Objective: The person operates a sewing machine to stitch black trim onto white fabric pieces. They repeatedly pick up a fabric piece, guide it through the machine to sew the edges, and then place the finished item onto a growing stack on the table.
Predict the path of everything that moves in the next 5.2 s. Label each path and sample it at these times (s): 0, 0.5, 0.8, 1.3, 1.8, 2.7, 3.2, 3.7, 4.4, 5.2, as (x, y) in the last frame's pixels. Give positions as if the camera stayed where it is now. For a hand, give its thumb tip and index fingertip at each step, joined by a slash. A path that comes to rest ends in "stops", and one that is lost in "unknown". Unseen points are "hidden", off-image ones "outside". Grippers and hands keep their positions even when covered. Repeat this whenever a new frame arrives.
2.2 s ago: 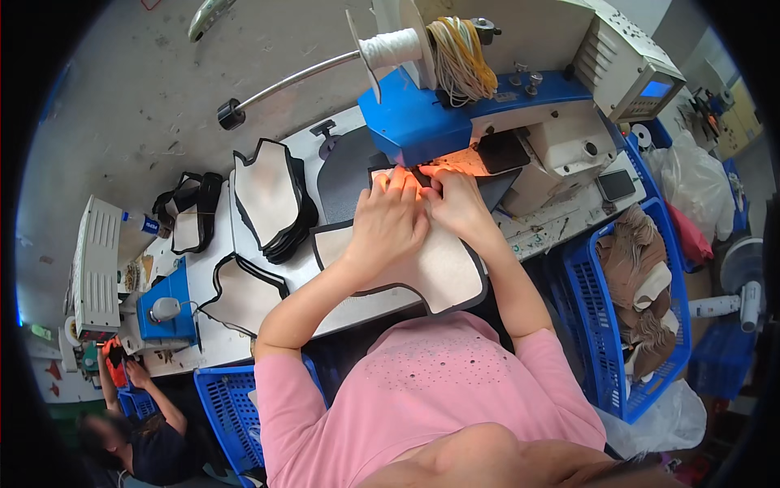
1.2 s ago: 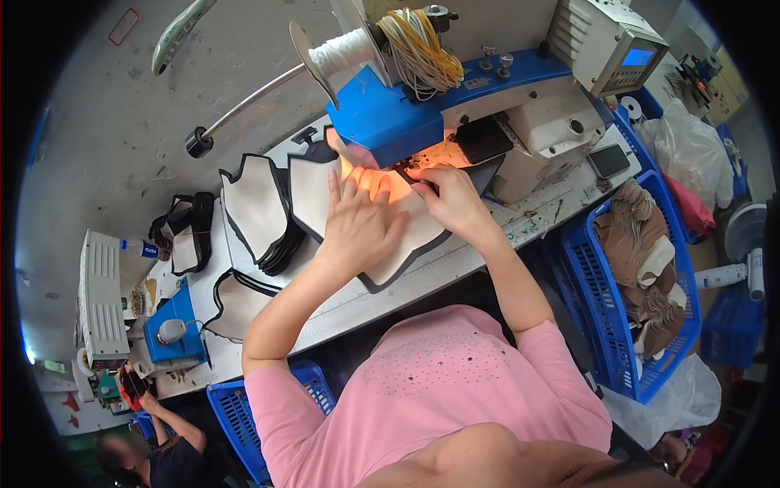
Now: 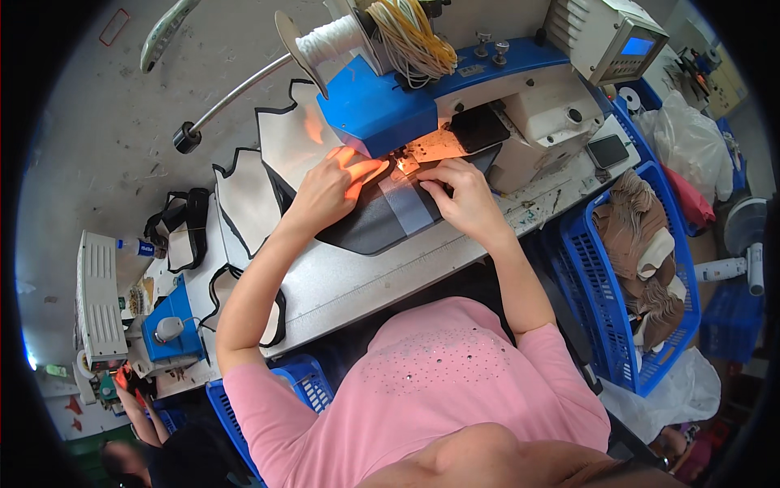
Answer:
white fabric piece with black trim: (311, 152) (297, 209) (332, 228) (316, 207) (304, 203) (377, 236) (355, 200) (329, 164) (261, 223) (326, 258)
left hand: (356, 180)/(378, 163) (374, 190)/(372, 177) (387, 202)/(387, 181) (372, 196)/(382, 174) (359, 180)/(378, 162) (380, 201)/(367, 176) (368, 171)/(357, 157) (328, 137)/(329, 123) (249, 205)/(250, 187) (291, 244)/(282, 213)
right hand: (428, 183)/(425, 178) (427, 185)/(424, 180) (420, 189)/(418, 182) (417, 184)/(416, 173) (421, 186)/(418, 182) (414, 199)/(414, 183) (400, 192)/(402, 174) (394, 186)/(391, 169) (398, 193)/(394, 172) (372, 215)/(368, 184)

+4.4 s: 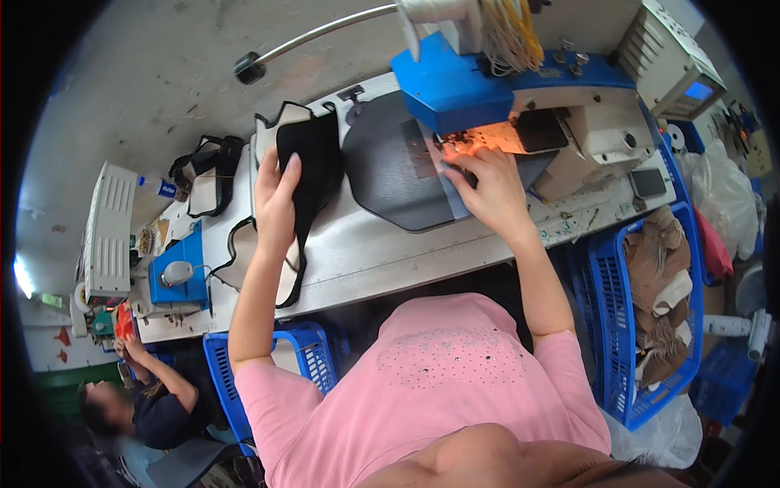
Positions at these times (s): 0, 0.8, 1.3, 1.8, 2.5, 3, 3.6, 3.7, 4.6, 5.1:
white fabric piece with black trim: (307, 177) (366, 228) (386, 231) (395, 237) (218, 256) (255, 258) (248, 244) stops
white fabric piece with black trim: (278, 128) (278, 128) (278, 128) (278, 128) (278, 128) (278, 128) (267, 159) (268, 158) (381, 215) (432, 229)
left hand: (296, 157)/(299, 139) (334, 206)/(329, 172) (385, 221)/(389, 203) (400, 218)/(396, 213) (252, 288)/(250, 266) (298, 280)/(288, 265) (312, 182)/(311, 178) (307, 179)/(309, 176) (429, 245)/(436, 237) (442, 200)/(441, 172)
right hand: (449, 176)/(449, 155) (424, 192)/(424, 160) (412, 210)/(414, 175) (417, 217)/(418, 210) (438, 178)/(433, 168) (438, 183)/(433, 175) (436, 185)/(430, 178) (435, 185)/(430, 177) (433, 202)/(433, 179) (463, 180)/(464, 155)

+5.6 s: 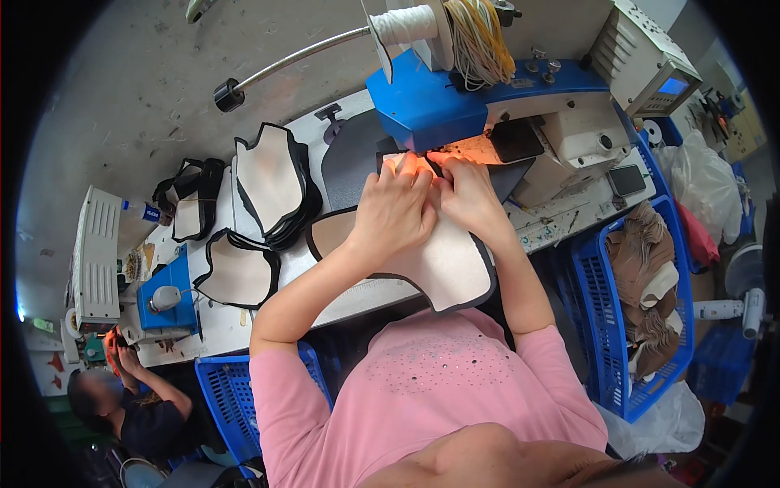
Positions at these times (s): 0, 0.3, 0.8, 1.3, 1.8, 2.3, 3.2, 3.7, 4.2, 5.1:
white fabric piece with black trim: (412, 242) (411, 237) (399, 212) (378, 163) (360, 136) (337, 158) (357, 199) (346, 188) (364, 218) (404, 204)
left hand: (423, 201)/(419, 177) (423, 197)/(415, 183) (432, 201)/(407, 172) (417, 191)/(405, 167) (397, 172)/(407, 160) (389, 167)/(401, 156) (407, 193)/(413, 173) (389, 174)/(409, 164) (386, 177)/(401, 155) (403, 173)/(388, 153)
right hand: (440, 178)/(435, 155) (440, 178)/(439, 159) (439, 178)/(438, 165) (441, 175)/(439, 166) (442, 176)/(440, 166) (451, 182)/(448, 172) (445, 183)/(446, 174) (447, 184)/(446, 177) stops

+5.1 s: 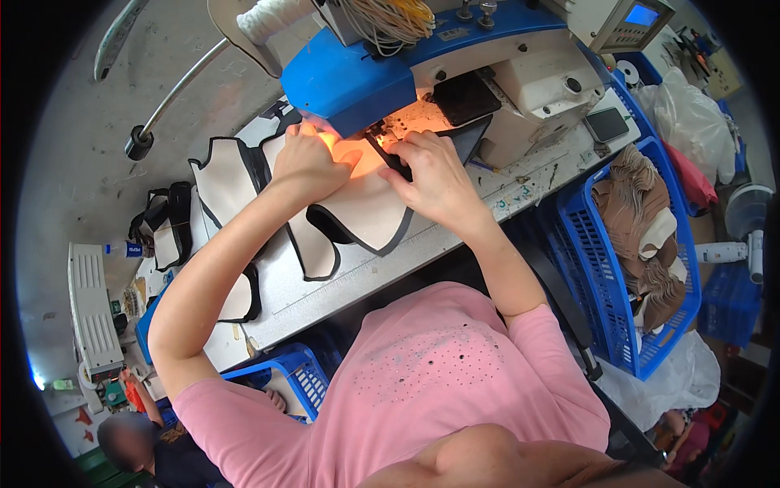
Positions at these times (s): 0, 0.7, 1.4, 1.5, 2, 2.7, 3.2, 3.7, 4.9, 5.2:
white fabric piece with black trim: (341, 198) (308, 151) (235, 195) (225, 209) (121, 274) (216, 290) stops
white fabric piece with black trim: (224, 181) (224, 181) (224, 181) (224, 181) (224, 181) (224, 181) (197, 212) (176, 261) (355, 240) (354, 238)
left hand: (352, 159)/(336, 141) (304, 116)/(308, 104) (223, 171)/(232, 166) (215, 194)/(224, 183) (135, 305)/(119, 291) (258, 298)/(256, 297) (267, 215)/(260, 208) (294, 243)/(296, 245) (400, 201)/(375, 172) (397, 196)/(375, 169)
right hand: (387, 172)/(393, 157) (379, 168)/(367, 152) (384, 166)/(375, 149) (387, 165)/(378, 147) (394, 159)/(387, 143) (395, 160)/(386, 143) (393, 162)/(386, 144) (365, 172)/(356, 157) (396, 165)/(387, 144) (393, 162)/(383, 142)

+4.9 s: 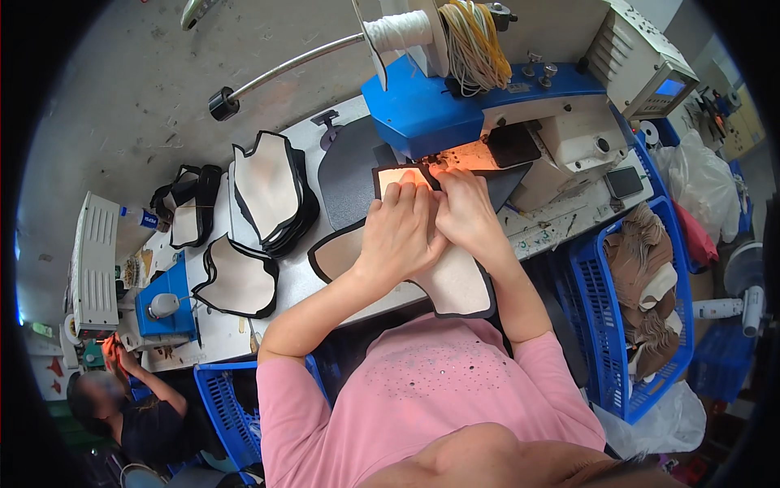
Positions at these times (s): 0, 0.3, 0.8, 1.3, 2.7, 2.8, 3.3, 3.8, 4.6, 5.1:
white fabric piece with black trim: (414, 250) (413, 249) (416, 248) (423, 243) (403, 194) (397, 180) (375, 143) (355, 165) (383, 204) (370, 200)
left hand: (440, 226)/(422, 196) (437, 222)/(421, 193) (431, 214)/(423, 186) (434, 219)/(424, 186) (421, 200)/(402, 174) (417, 197)/(400, 171) (394, 184)/(406, 168) (387, 182)/(399, 167) (403, 202)/(415, 177) (383, 177)/(402, 163)
right hand: (440, 193)/(434, 172) (438, 190)/(431, 169) (437, 184)/(432, 168) (438, 192)/(431, 180) (441, 186)/(440, 175) (440, 186)/(440, 174) (442, 189)/(440, 181) (456, 191)/(452, 185) (447, 192)/(444, 183) (448, 194)/(444, 188)

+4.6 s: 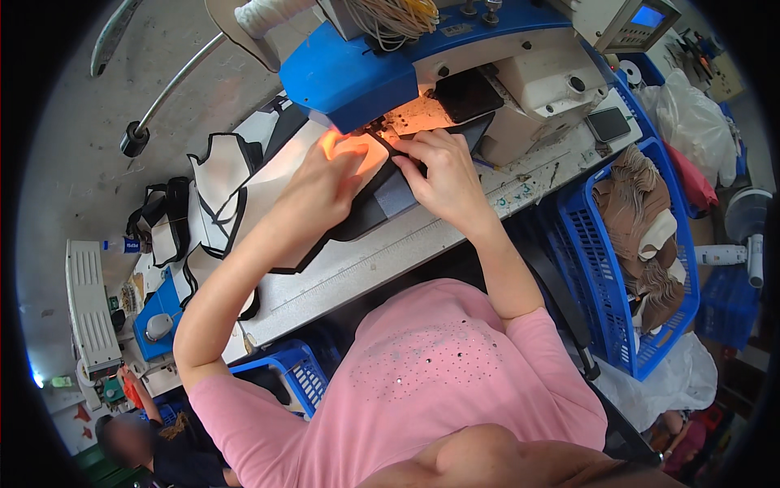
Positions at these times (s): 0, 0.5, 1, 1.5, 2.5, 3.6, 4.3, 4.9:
white fabric piece with black trim: (292, 201) (279, 200) (355, 228) (340, 194) (241, 180) (307, 245) (218, 290) (229, 285)
left hand: (355, 179)/(364, 150) (331, 156)/(349, 137) (355, 175)/(346, 152) (346, 150)/(330, 133) (213, 162)/(220, 156) (271, 248)/(272, 217) (247, 321)/(240, 290) (211, 284)/(204, 282)
right hand: (401, 160)/(397, 150) (403, 162)/(398, 156) (397, 168)/(395, 157) (382, 169)/(388, 150) (383, 167)/(377, 148) (333, 208)/(319, 187) (369, 178)/(354, 167) (372, 178)/(357, 169)

